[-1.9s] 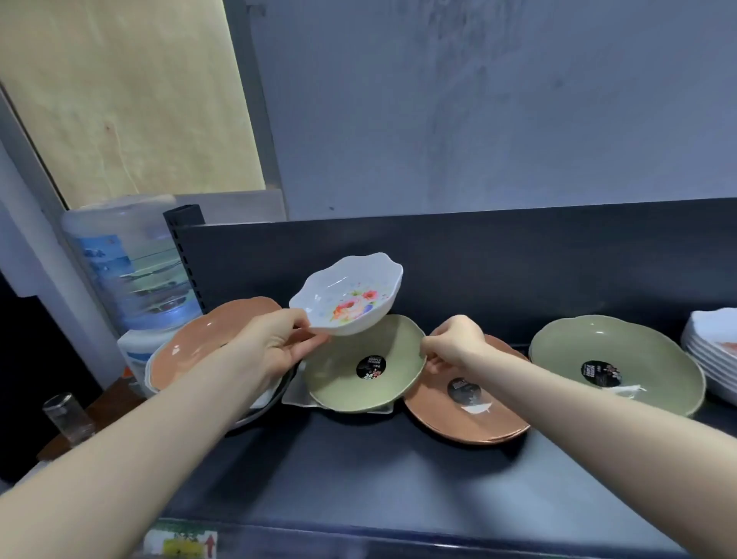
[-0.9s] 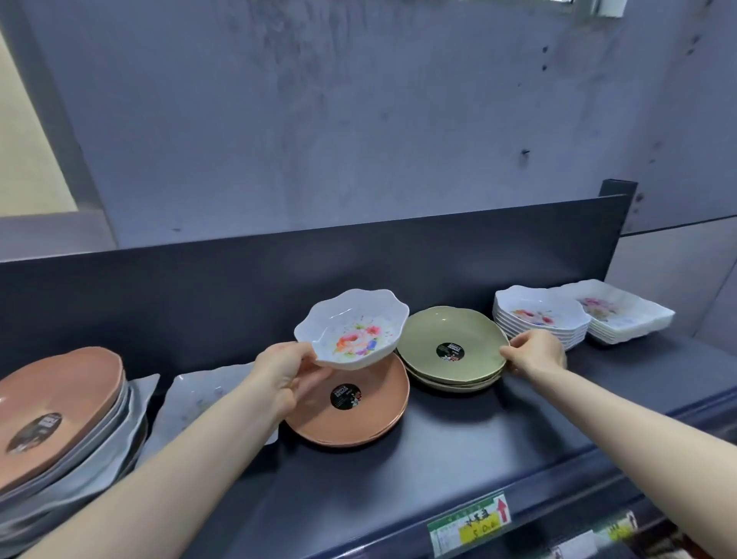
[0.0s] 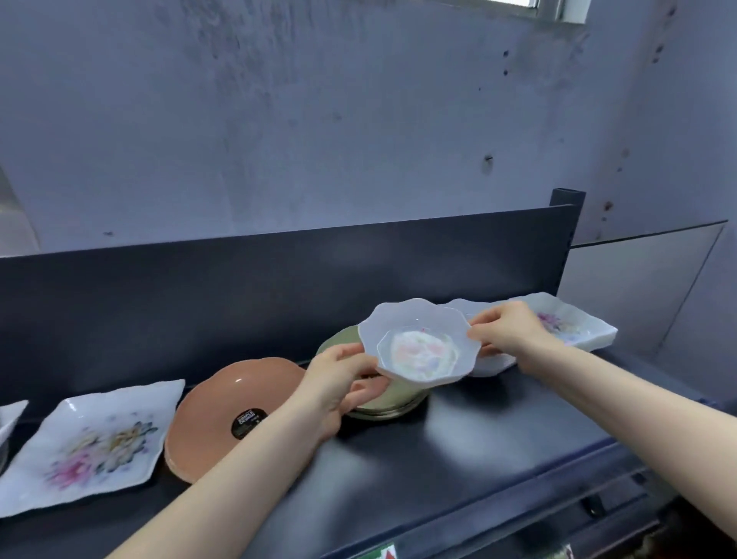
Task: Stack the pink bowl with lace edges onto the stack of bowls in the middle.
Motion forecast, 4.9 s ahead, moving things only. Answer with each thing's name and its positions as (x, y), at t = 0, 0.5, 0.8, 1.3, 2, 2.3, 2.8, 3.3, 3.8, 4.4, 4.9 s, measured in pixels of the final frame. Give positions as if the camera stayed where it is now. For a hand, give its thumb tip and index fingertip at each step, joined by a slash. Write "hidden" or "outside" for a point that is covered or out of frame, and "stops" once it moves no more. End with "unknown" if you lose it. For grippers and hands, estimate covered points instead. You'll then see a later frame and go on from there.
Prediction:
white scalloped floral bowl: (419, 341) (479, 320) (474, 324) stops
white square floral plate: (92, 447) (92, 447) (92, 447) (92, 447) (92, 447) (100, 443) (83, 436) (162, 393) (303, 379) (489, 329) (550, 298)
left hand: (379, 366)/(374, 350) (371, 363)/(372, 348) (366, 369)/(365, 353) (247, 432)/(236, 411) (30, 519)/(9, 530) (50, 503)/(45, 488) (41, 496)/(38, 485) (101, 449)/(77, 441) (226, 424)/(239, 397) (445, 362)/(458, 341) (495, 314)/(484, 295)
right hand: (479, 341)/(468, 339) (520, 310)/(511, 309) (512, 312)/(510, 315) (339, 367)/(327, 359) (125, 457)/(117, 447) (146, 439)/(133, 431) (165, 408)/(154, 414) (234, 404)/(207, 400) (373, 404)/(347, 396) (565, 355)/(557, 355) (626, 307)/(608, 306)

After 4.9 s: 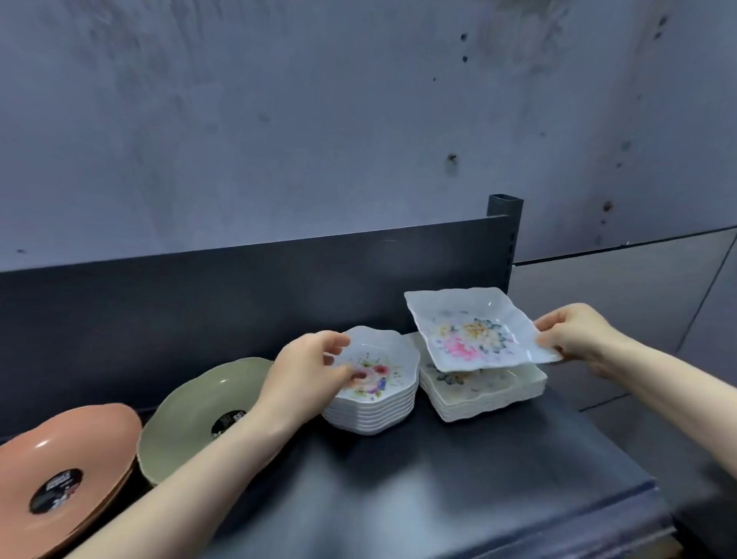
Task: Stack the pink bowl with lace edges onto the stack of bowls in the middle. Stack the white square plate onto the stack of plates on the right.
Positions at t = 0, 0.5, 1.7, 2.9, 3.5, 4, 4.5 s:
white square floral plate: (476, 330) (470, 356) hidden hidden hidden hidden hidden
left hand: (350, 366)/(350, 338) (343, 372)/(348, 348) outside outside outside outside outside
right hand: (553, 350)/(533, 346) (537, 352)/(528, 355) (15, 511)/outside outside outside outside outside

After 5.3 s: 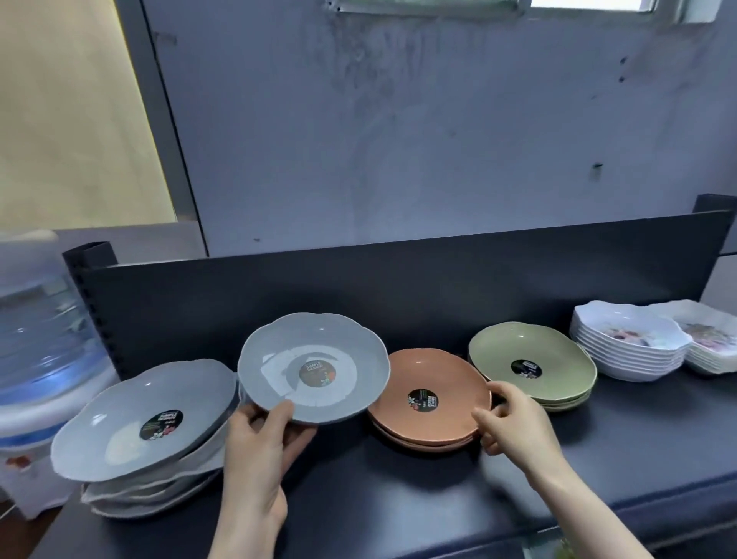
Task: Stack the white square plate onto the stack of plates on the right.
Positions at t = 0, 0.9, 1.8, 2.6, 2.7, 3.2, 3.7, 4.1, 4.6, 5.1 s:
pink scalloped plate: (428, 395) (447, 388) (447, 388) (447, 388) (447, 388) (447, 388) (446, 385) (446, 385) (435, 384) (435, 384)
gray scalloped plate: (314, 368) (380, 375) (319, 397) (357, 393) (372, 393) (357, 455) (345, 485) (337, 458) hidden hidden
gray scalloped plate: (147, 418) (147, 418) (158, 408) (322, 352) (339, 354) (343, 403) (320, 430) (310, 415) (326, 409) (326, 409)
left hand: (290, 399)/(281, 387) (343, 413)/(336, 403) (64, 441)/(70, 437) (251, 368)/(258, 360) (265, 361)/(273, 355) (293, 427)/(301, 410) (286, 494)/(294, 473) (309, 475)/(293, 457) (307, 433)/(285, 404) (82, 434)/(88, 410)
right hand: (478, 416)/(479, 388) (428, 391)/(417, 381) (345, 432)/(341, 422) (378, 398)/(371, 396) (396, 393)/(388, 391) (494, 407)/(495, 402) (478, 418)/(482, 411) (479, 414)/(484, 408) (463, 388)/(457, 355) (263, 412)/(253, 416)

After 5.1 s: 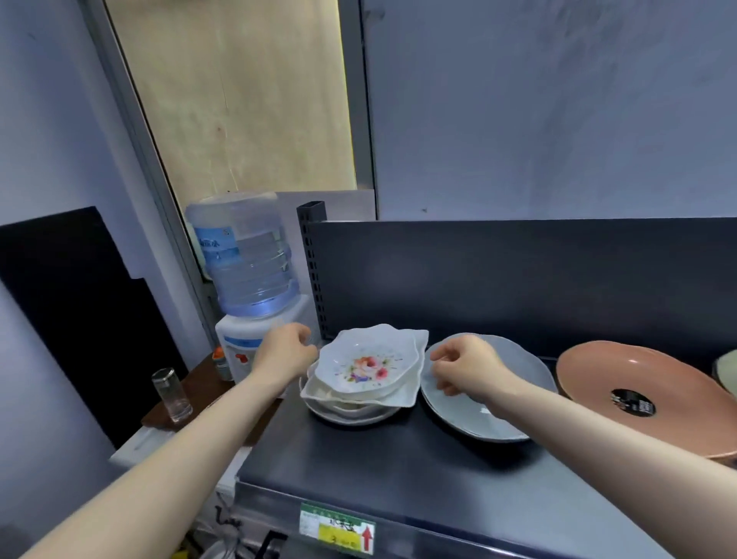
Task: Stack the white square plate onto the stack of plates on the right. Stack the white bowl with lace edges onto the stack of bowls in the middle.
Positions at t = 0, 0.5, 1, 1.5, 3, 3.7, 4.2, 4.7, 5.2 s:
white scalloped floral bowl: (367, 361) (368, 359) (477, 343) outside outside outside stops
white square floral plate: (368, 392) (361, 387) (467, 379) outside outside outside outside outside outside
left hand: (309, 348)/(309, 332) (311, 381)/(323, 378) (420, 370)/(435, 356) outside outside outside outside outside outside
right hand: (445, 371)/(434, 371) (414, 364)/(421, 360) (552, 355)/(549, 352) outside outside outside outside outside outside

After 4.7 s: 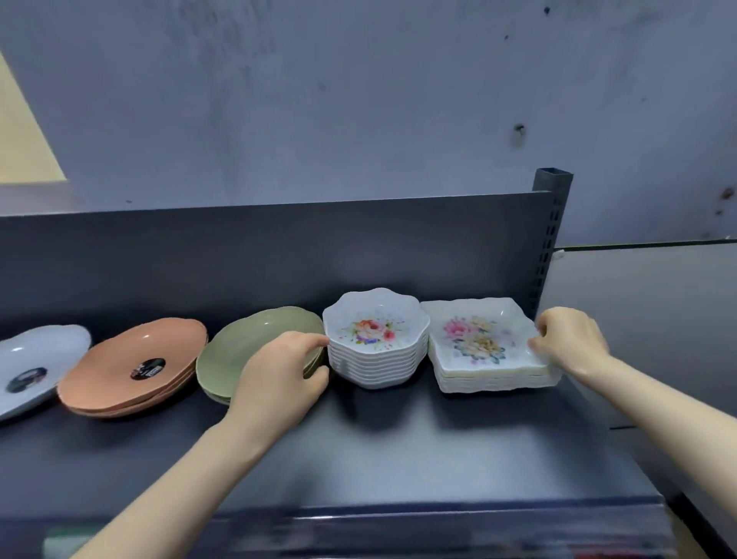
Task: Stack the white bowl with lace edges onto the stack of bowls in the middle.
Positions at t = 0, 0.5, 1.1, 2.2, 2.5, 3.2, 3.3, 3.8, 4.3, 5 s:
white scalloped floral bowl: outside outside outside outside outside outside outside outside (52, 392) (406, 488)
gray scalloped plate: outside outside outside outside outside outside outside (41, 375) (40, 366) (40, 366)
left hand: (321, 365)/(329, 333) (219, 391)/(229, 351) outside outside outside outside outside outside (16, 348)/(47, 329) (266, 386)/(289, 367)
right hand: (543, 341)/(547, 345) (345, 361)/(337, 330) outside outside outside outside outside (26, 335)/(41, 309) (127, 385)/(124, 374) (491, 476)/(483, 469)

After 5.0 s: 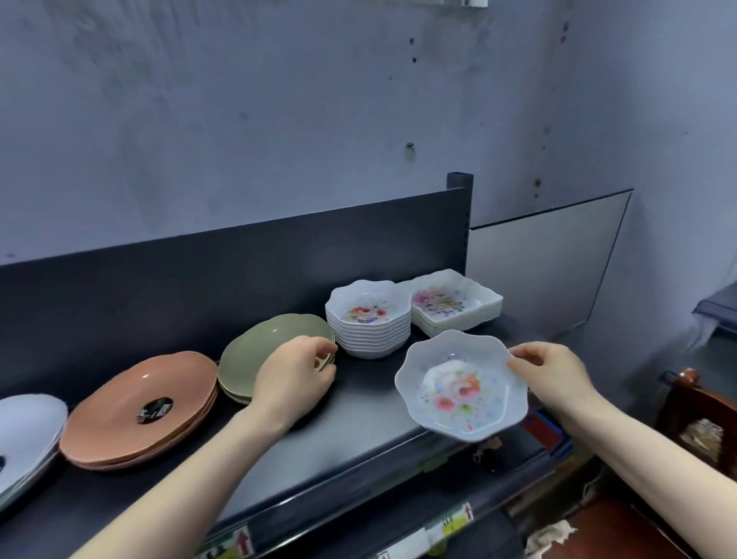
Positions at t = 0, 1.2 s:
white scalloped floral bowl: (462, 385) (369, 299)
left hand: (327, 361)/(336, 345) (288, 321)/(289, 309)
right hand: (504, 360)/(497, 359) (411, 287)/(412, 288)

